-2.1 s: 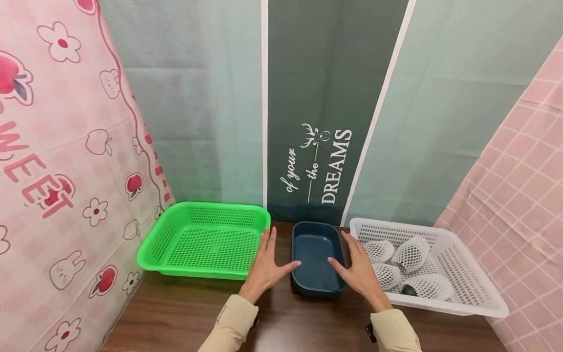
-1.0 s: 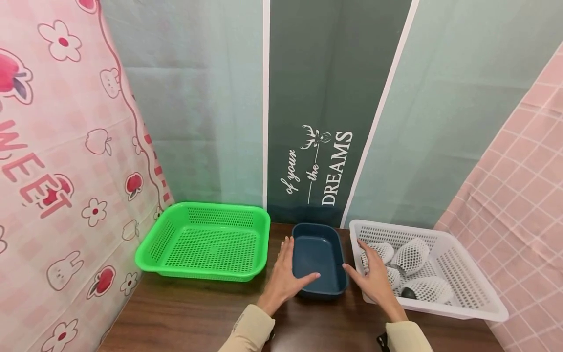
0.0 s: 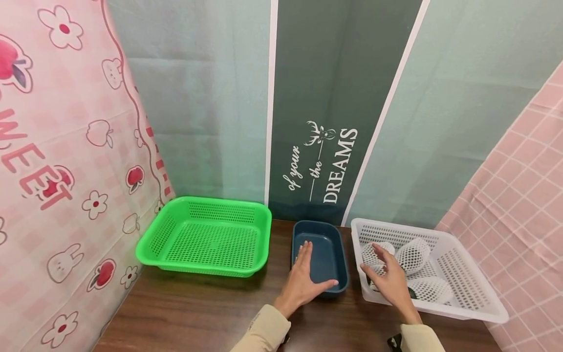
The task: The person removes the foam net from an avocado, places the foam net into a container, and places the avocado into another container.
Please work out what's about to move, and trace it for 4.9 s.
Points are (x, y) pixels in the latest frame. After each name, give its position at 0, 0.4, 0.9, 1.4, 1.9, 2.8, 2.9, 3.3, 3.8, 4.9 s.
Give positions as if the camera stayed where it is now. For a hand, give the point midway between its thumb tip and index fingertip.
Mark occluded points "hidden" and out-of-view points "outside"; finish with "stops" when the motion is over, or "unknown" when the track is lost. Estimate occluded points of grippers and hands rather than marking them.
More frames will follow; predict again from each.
right hand: (376, 258) (378, 259) (383, 261) (389, 265) (391, 268) (405, 272) (406, 272) (412, 276) (425, 280) (437, 284)

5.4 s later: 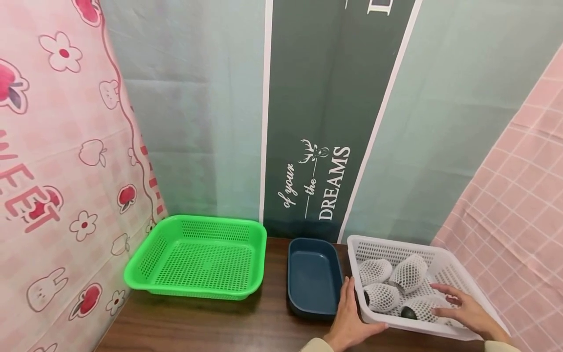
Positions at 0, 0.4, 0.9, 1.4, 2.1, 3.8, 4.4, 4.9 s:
dark green avocado: (420, 310) (420, 310) (420, 310) (420, 310) (420, 310) hidden hidden (419, 296)
white foam net: (426, 308) (426, 308) (426, 308) (426, 308) (426, 308) hidden hidden (419, 290)

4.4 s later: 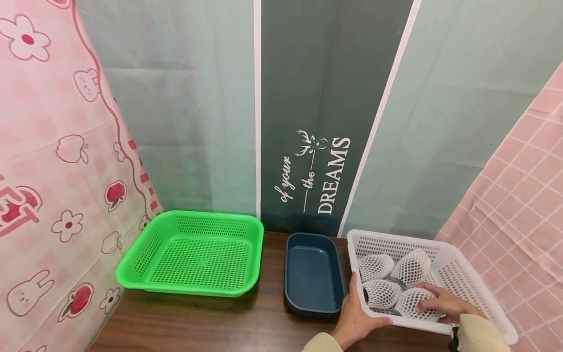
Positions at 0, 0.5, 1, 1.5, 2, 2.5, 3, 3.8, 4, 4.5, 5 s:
dark green avocado: hidden (422, 301) (428, 297) (433, 287) (429, 279) (421, 278) (404, 274) (381, 279) (376, 279) (371, 277) (368, 277)
white foam net: hidden (422, 301) (428, 297) (433, 287) (429, 278) (421, 277) (404, 273) (381, 278) (376, 278) (371, 277) (368, 277)
left hand: (380, 298) (380, 297) (376, 287) (374, 281) (375, 276) (378, 273) (377, 270) (375, 272) (373, 272) (366, 271) (361, 272)

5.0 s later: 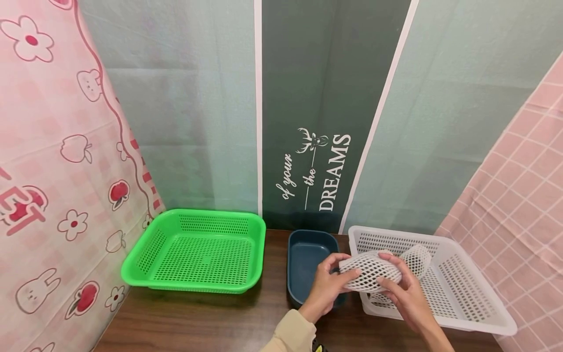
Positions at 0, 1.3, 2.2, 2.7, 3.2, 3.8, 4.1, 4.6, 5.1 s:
dark green avocado: (369, 272) (345, 280) (331, 279) (326, 280) (319, 279) (311, 285) (306, 293) (303, 306) (301, 314)
white foam net: (369, 272) (346, 280) (333, 279) (328, 280) (321, 279) (313, 285) (308, 293) (305, 306) (303, 314)
left hand: (363, 267) (338, 273) (325, 271) (319, 271) (312, 271) (304, 280) (299, 288) (295, 301) (294, 310)
right hand: (388, 270) (362, 278) (354, 280) (349, 282) (344, 281) (337, 289) (332, 297) (328, 311) (326, 320)

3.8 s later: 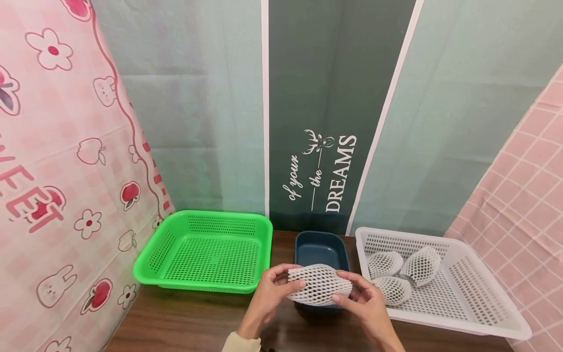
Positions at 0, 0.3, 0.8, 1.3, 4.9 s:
dark green avocado: (318, 285) (313, 292) (310, 305) (308, 314) (300, 338)
white foam net: (319, 285) (315, 292) (311, 305) (310, 314) (303, 337)
left hand: (310, 279) (305, 287) (301, 300) (301, 310) (290, 341)
right hand: (343, 288) (338, 297) (335, 311) (333, 320) unknown

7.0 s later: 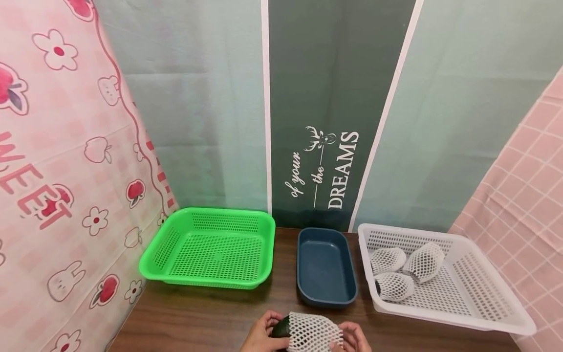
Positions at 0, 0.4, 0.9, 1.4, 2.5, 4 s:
dark green avocado: (294, 331) (293, 331) (279, 326) (264, 307) (250, 265) (248, 259)
white foam net: (314, 333) (315, 333) (322, 329) (330, 319) (332, 279) (322, 275)
left hand: (292, 335) (295, 333) (288, 324) (272, 306) (257, 265) (256, 261)

